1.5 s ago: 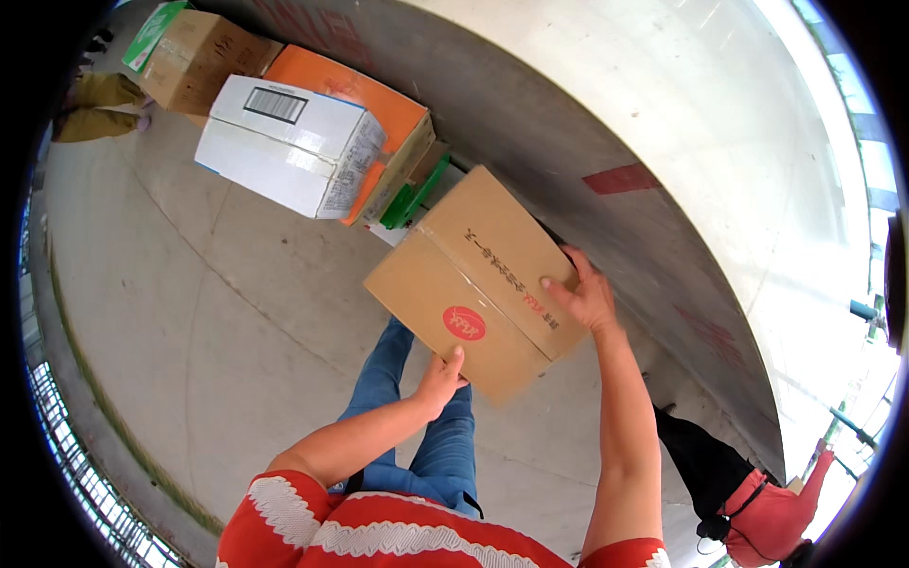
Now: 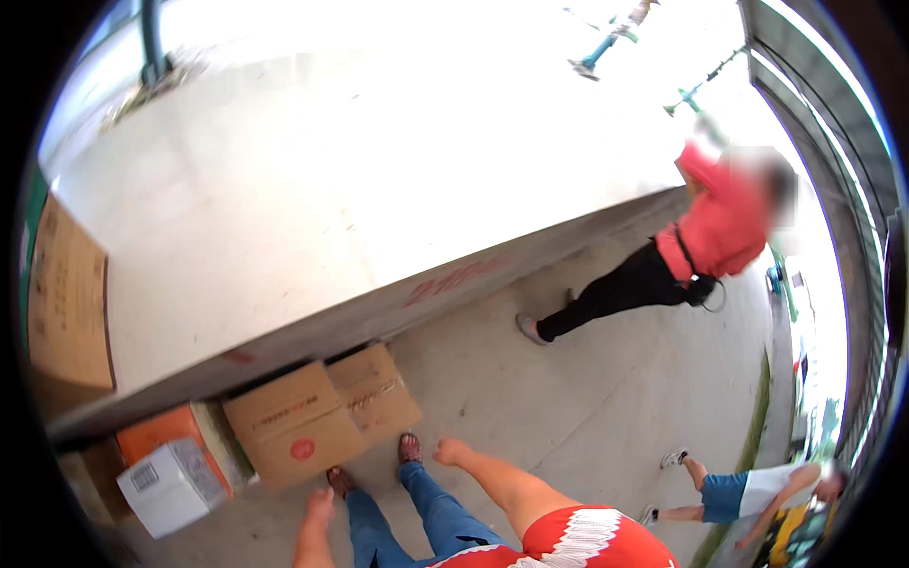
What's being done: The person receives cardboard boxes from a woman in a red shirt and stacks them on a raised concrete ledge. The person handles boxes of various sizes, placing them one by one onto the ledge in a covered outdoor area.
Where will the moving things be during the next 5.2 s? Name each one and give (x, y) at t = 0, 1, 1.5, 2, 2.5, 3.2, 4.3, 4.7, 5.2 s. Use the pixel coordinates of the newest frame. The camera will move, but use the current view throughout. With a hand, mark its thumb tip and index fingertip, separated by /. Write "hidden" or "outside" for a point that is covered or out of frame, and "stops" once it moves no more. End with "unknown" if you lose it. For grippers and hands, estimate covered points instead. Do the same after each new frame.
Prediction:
brown cardboard box with faint green lettering: hidden (664, 201) (644, 250) (623, 266) (597, 275) (289, 268) (163, 274) (171, 268) (160, 271)
left hand: (330, 488)/(330, 491) (433, 363)/(420, 355) (645, 302)/(577, 265) (630, 305)/(565, 284) (570, 336)/(507, 307) (192, 371)/(171, 344) (114, 372)/(96, 357) (117, 364)/(100, 352) (186, 370)/(151, 329)
right hand: (427, 456)/(439, 451) (615, 344)/(610, 330) (707, 223)/(711, 218) (663, 206)/(660, 204) (651, 207)/(648, 208) (430, 247)/(448, 222) (244, 295)/(288, 241) (236, 300)/(282, 248) (222, 305)/(266, 249)

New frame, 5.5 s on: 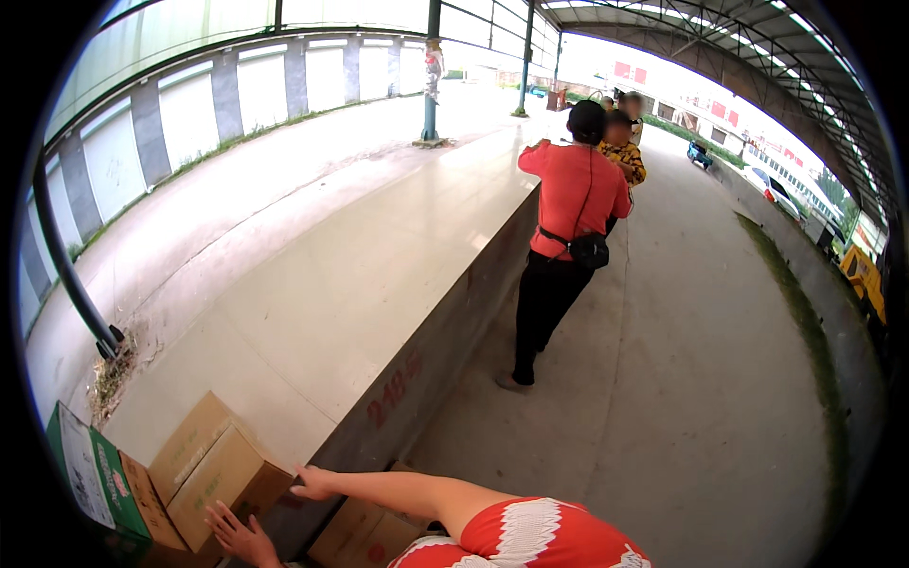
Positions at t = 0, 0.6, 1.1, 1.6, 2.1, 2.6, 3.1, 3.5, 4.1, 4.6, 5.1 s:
white box with blue tape: hidden hidden hidden (542, 177) (542, 177) (542, 177) (527, 255) (512, 265) (365, 304) (178, 427) (184, 443)
left hand: (247, 522)/(215, 504) (252, 509)/(217, 503) (317, 452)/(285, 436) (369, 410)/(339, 393) (392, 404)/(368, 390) (391, 322)/(378, 319) (432, 226)/(423, 235) (438, 238)/(418, 250) (272, 352)/(241, 375) (151, 492)/(149, 513) (156, 495)/(153, 515)
right hand: (292, 490)/(293, 463) (458, 403)/(459, 412) (483, 381)/(481, 388) (505, 350)/(500, 354) (520, 336)/(516, 339) (599, 287)/(603, 290) (618, 313)/(605, 317) (611, 275)/(591, 278) (487, 250)/(462, 261) (265, 290)/(253, 305) (237, 336)/(233, 336)

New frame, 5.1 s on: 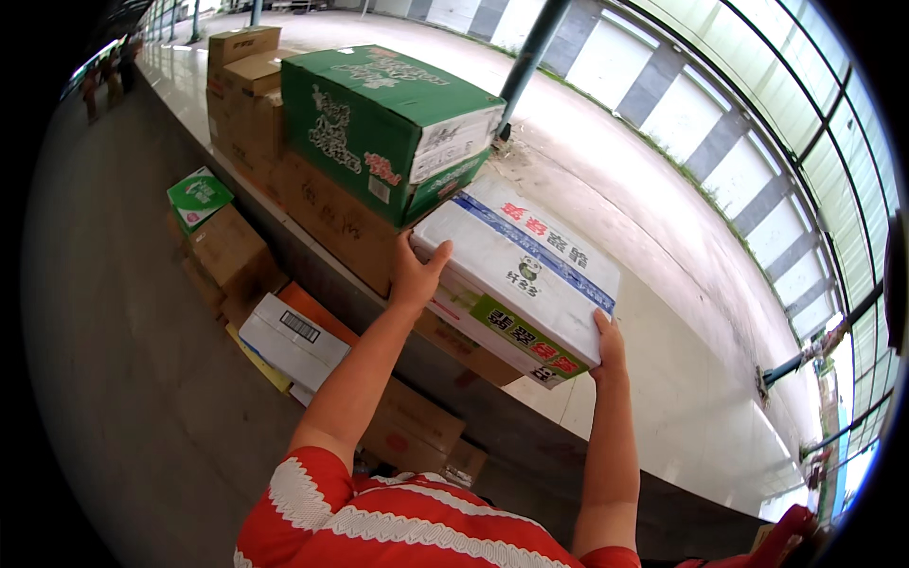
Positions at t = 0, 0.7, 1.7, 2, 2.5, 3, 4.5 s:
white box with blue tape: (514, 284) (524, 275) (540, 292) (516, 316) stops
left hand: (448, 242)/(416, 228) (408, 220)/(392, 210) (507, 293)/(511, 266) (519, 296)/(524, 269) (612, 401)/(623, 364) (624, 455)/(631, 404) (666, 532)/(676, 489)
right hand: (598, 309)/(593, 301) (579, 301)/(577, 297) (558, 507)/(553, 504) (567, 518)/(561, 515) (623, 540)/(619, 534) (663, 565)/(671, 562) outside

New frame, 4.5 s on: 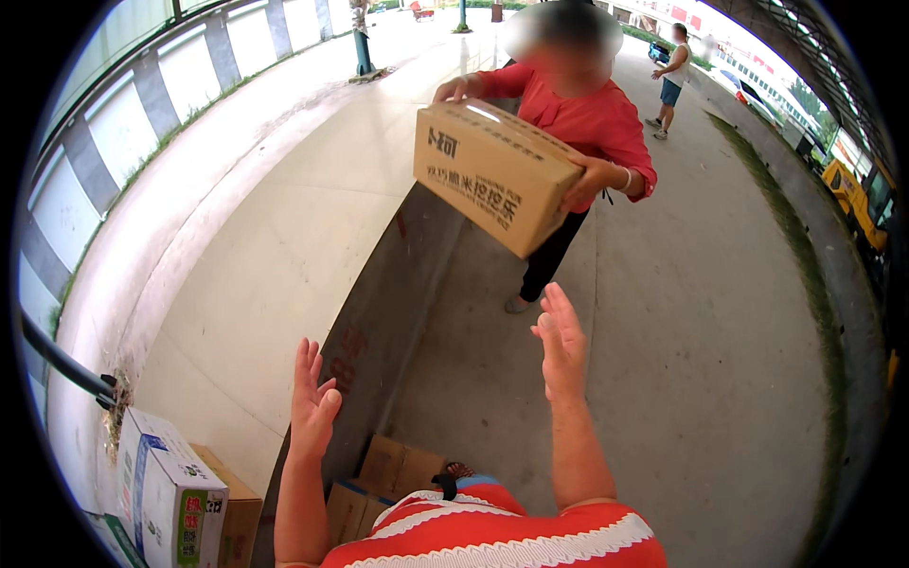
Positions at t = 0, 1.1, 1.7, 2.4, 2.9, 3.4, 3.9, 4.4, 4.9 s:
brown chocolate crispy rice box with black lettering: (497, 173) (463, 285) (188, 314) (108, 482) (107, 469) (115, 481) (116, 491) (109, 486) (126, 440)
left hand: (335, 390)/(303, 340) (363, 242)/(355, 230) (87, 443)/(82, 416) unknown
right hand: (542, 316)/(555, 288) (614, 269)/(607, 262) (409, 195)/(402, 173) (68, 404)/(72, 381) (66, 396)/(73, 371) (68, 401)/(74, 370) (98, 458)/(93, 403) (306, 391)/(322, 359) (547, 260)/(559, 261)

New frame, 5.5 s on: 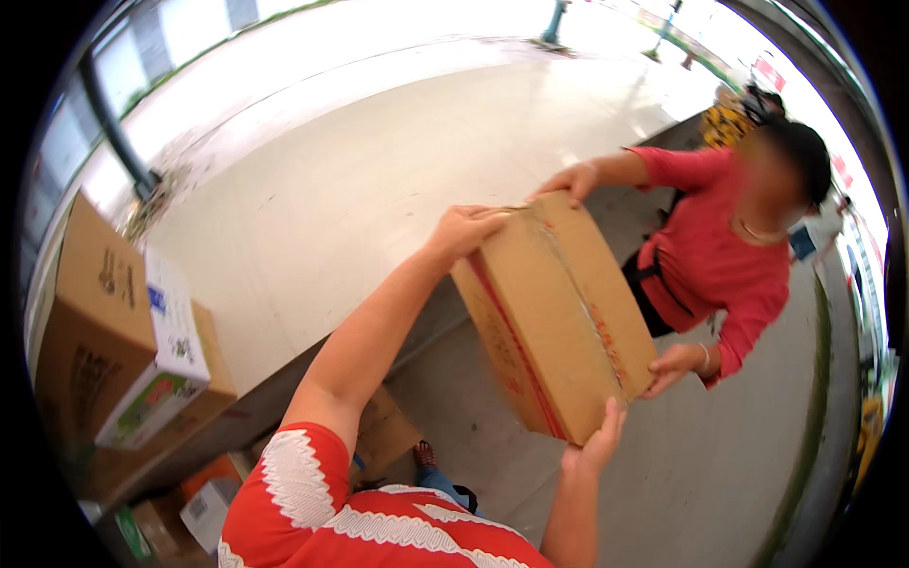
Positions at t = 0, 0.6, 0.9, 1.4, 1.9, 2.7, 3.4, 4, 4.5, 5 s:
brown cardboard box with red stripe: (554, 315) (394, 375) (343, 448) (314, 462) (314, 454) (307, 460) (298, 452) stops
left hand: (506, 215)/(505, 213) (303, 396)/(289, 368) (285, 498)/(273, 480) (269, 512)/(268, 506) (270, 502)/(265, 498) (258, 498)/(250, 492) (280, 425)/(275, 408) (297, 394)/(293, 373) (388, 311)/(384, 282) (491, 174)/(475, 162)
right hand: (618, 403)/(621, 391) (573, 410)/(583, 370) (484, 447)/(494, 399) (349, 463)/(352, 431) (330, 459)/(329, 435) (341, 464)/(354, 440) (408, 430)/(422, 412) (484, 405)/(497, 383) (617, 388)/(616, 365) (594, 431)/(605, 411)

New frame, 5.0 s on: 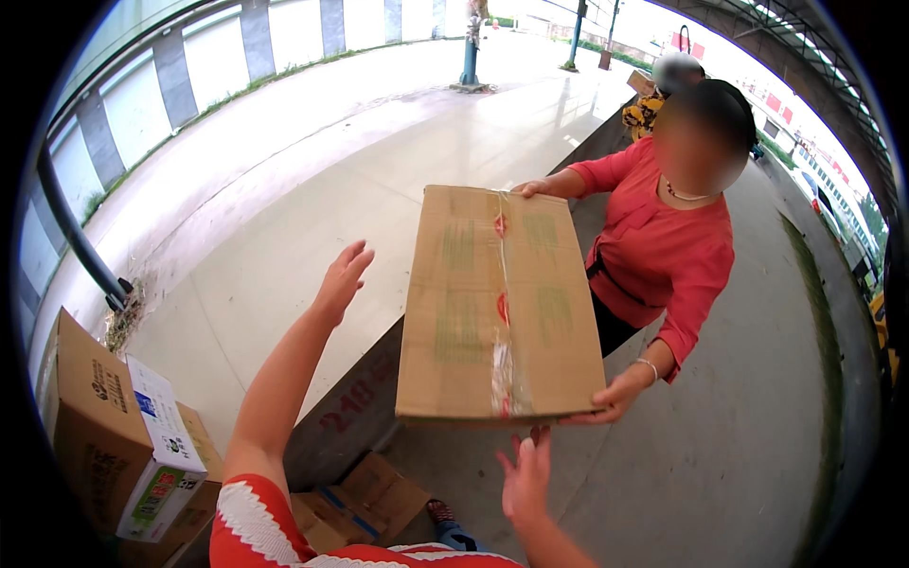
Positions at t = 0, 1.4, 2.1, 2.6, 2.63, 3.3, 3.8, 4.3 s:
large brown cardboard box with green band: (497, 305) (273, 390) (252, 370) (249, 372) stops
left hand: (369, 252)/(362, 243) (208, 443)/(200, 438) (244, 443)/(218, 460) (245, 443)/(222, 461) (245, 443)/(222, 460) (257, 454)/(221, 463) (278, 502)/(247, 495) (272, 518)/(248, 504)
right hand: (527, 443)/(544, 422) (419, 325)/(405, 301) (337, 297)/(343, 267) (346, 293)/(348, 287) (346, 292)/(348, 286) (345, 295)/(363, 274) (298, 376)/(312, 335) (296, 379)/(311, 337)

